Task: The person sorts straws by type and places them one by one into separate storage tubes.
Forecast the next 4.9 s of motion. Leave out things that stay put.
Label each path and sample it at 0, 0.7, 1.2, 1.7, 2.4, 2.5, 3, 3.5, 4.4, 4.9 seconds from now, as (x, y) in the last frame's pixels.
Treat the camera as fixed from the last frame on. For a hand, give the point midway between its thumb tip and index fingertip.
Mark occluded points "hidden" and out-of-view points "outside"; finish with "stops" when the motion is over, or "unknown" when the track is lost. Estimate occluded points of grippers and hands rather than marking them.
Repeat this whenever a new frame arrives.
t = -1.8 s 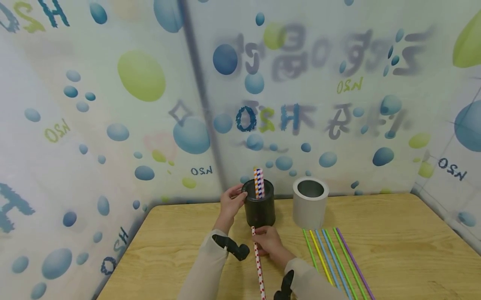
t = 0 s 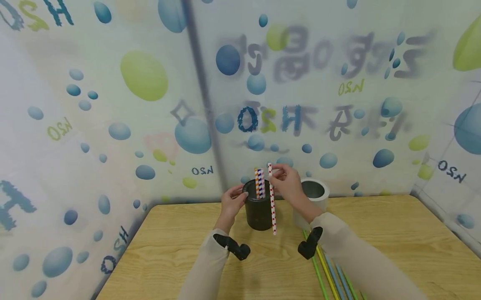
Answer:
white paper straw with red pattern: (272, 198) (268, 165) (268, 172) (268, 179) (267, 186) (266, 186) (263, 186) (262, 186) (271, 182) (271, 182)
left hand: (241, 189) (241, 189) (241, 189) (241, 189) (241, 189) (241, 190) (241, 189) (241, 189) (268, 178) (292, 184)
right hand: (265, 172) (265, 141) (265, 147) (265, 159) (264, 171) (263, 173) (261, 177) (261, 177) (285, 170) (316, 177)

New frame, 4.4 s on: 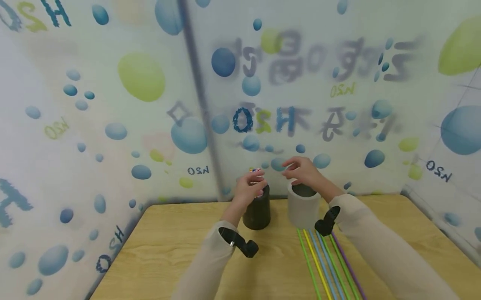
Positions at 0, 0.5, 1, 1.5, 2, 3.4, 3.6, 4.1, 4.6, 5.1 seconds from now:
purple plastic straw: (348, 263) (348, 263) (348, 263) (348, 263) (348, 263) (350, 254) (350, 254) (353, 251) (344, 223) (333, 192)
left hand: (262, 177) (286, 183) (288, 187) stops
right hand: (279, 169) (309, 176) (325, 197) (332, 223) (333, 232) (333, 235) (333, 235) (336, 228) (330, 201) (323, 174)

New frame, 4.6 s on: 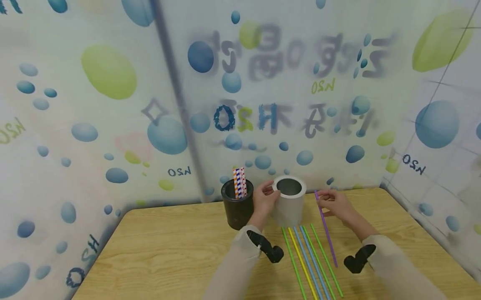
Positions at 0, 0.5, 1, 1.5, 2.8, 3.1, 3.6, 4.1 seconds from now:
purple plastic straw: (326, 229) (315, 199) (304, 173) (296, 160) (282, 182) stops
right hand: (313, 198) (306, 172) (297, 146) (294, 137) (277, 174) (278, 176) stops

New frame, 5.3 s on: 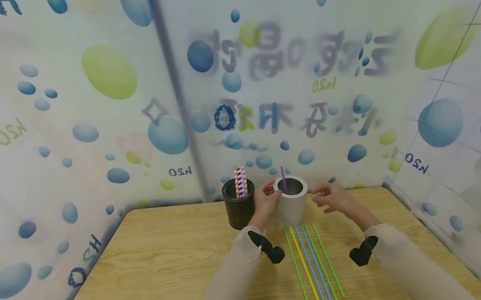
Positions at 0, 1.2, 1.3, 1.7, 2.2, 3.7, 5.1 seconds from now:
green plastic straw: (328, 259) (328, 259) (328, 259) (327, 259) (329, 258) (329, 239) (308, 165)
right hand: (308, 197) (314, 230) (313, 230) (312, 231) (312, 232) (314, 208) (305, 139)

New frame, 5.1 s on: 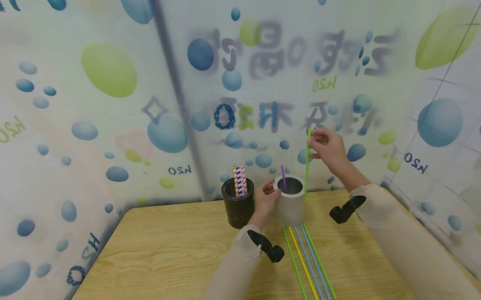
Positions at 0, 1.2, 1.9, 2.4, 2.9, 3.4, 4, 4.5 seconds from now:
green plastic straw: (308, 164) (296, 179) (289, 181) stops
right hand: (304, 138) (291, 159) (284, 170) (283, 173) (282, 174) (286, 173) (296, 180) (307, 203)

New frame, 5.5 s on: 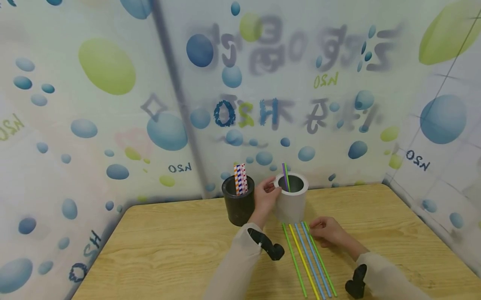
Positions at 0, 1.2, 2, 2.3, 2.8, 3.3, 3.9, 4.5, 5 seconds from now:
green plastic straw: (320, 258) (323, 257) (326, 255) (329, 251) (325, 230) (315, 194) (304, 166) (300, 161) (297, 175)
right hand: (307, 231) (306, 232) (310, 228) (313, 222) (313, 198) (306, 167) (299, 139) (297, 136) (291, 152)

